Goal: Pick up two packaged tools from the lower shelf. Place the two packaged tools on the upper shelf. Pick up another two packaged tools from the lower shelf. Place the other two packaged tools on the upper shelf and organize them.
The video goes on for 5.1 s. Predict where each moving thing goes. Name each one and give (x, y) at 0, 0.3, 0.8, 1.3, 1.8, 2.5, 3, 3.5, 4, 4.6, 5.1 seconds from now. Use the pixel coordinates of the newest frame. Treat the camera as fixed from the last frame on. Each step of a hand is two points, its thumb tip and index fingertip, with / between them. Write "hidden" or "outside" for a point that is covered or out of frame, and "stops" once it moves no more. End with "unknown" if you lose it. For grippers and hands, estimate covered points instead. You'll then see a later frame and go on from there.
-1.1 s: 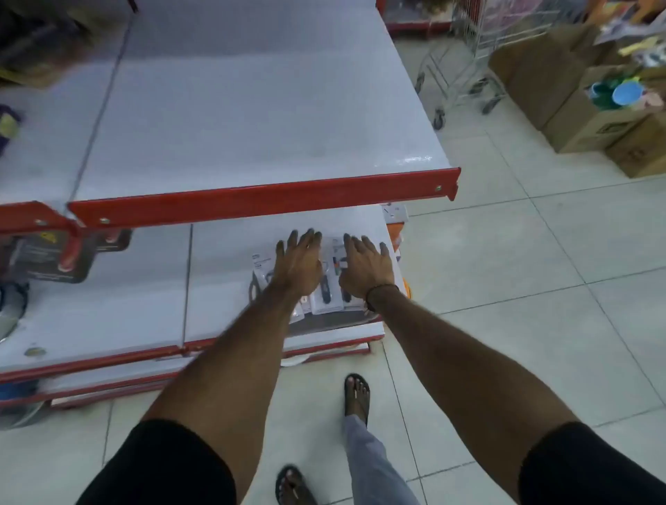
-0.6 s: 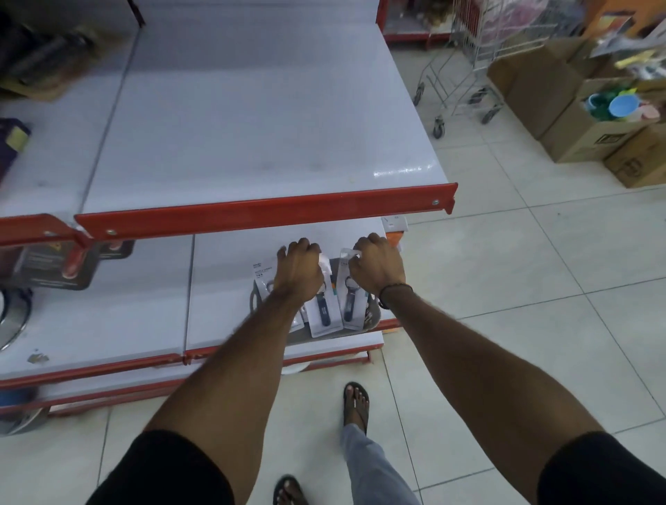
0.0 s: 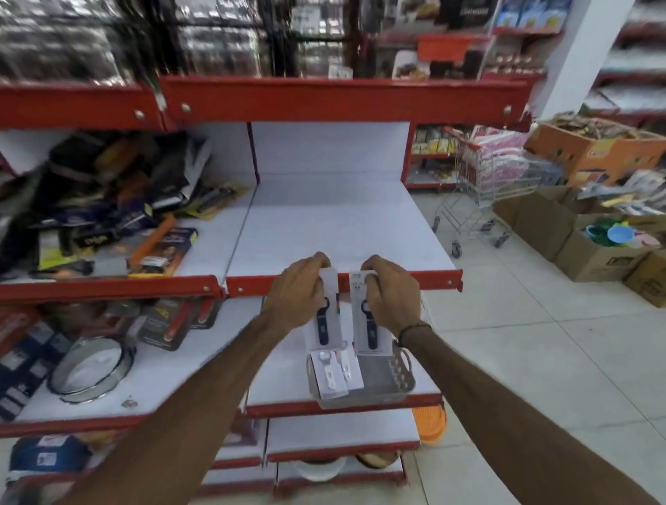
packaged dark bottle opener: (323, 312) (284, 241) (288, 246) (287, 255) (287, 255) (287, 255) (287, 255) (287, 255) (287, 255) (287, 255) hidden
packaged dark bottle opener: (370, 315) (332, 238) (319, 244) (319, 254) stops
packaged white bottle opener: (329, 373) (329, 373) (329, 373) (329, 373) (329, 373) (329, 373) (331, 358) (350, 289) (349, 224) (352, 253) hidden
packaged white bottle opener: (349, 368) (349, 368) (349, 368) (349, 368) (349, 368) (349, 368) (353, 356) (388, 298) (396, 227) (386, 258) (386, 258)
left hand: (315, 271)/(323, 263) (277, 199)/(289, 194) (291, 214)/(296, 210) (283, 234)/(285, 208) (318, 319)/(323, 310) (316, 347)/(313, 331) (327, 333)/(326, 331) (344, 249)/(349, 248) (340, 188)/(343, 188) (304, 238)/(303, 226) (291, 270)/(289, 245)
right hand: (369, 267)/(364, 265) (341, 190)/(334, 191) (324, 207)/(317, 209) (323, 219)/(319, 206) (346, 301)/(351, 303) (338, 338)/(333, 317) (356, 328)/(349, 324) (391, 257)/(376, 252) (402, 188)/(391, 184) (339, 237)/(342, 218) (325, 269)/(319, 243)

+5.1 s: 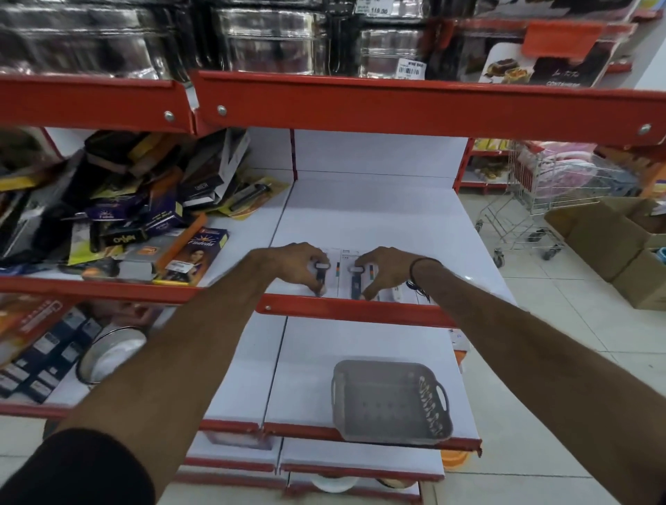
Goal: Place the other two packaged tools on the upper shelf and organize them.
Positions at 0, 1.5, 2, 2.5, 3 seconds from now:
left hand: (325, 293)/(325, 262) (340, 300)/(341, 264) (339, 295)/(376, 268) stops
right hand: (363, 297)/(358, 262) (395, 297)/(387, 266) (394, 298)/(387, 264) (442, 303)/(430, 268) (436, 303)/(425, 269)

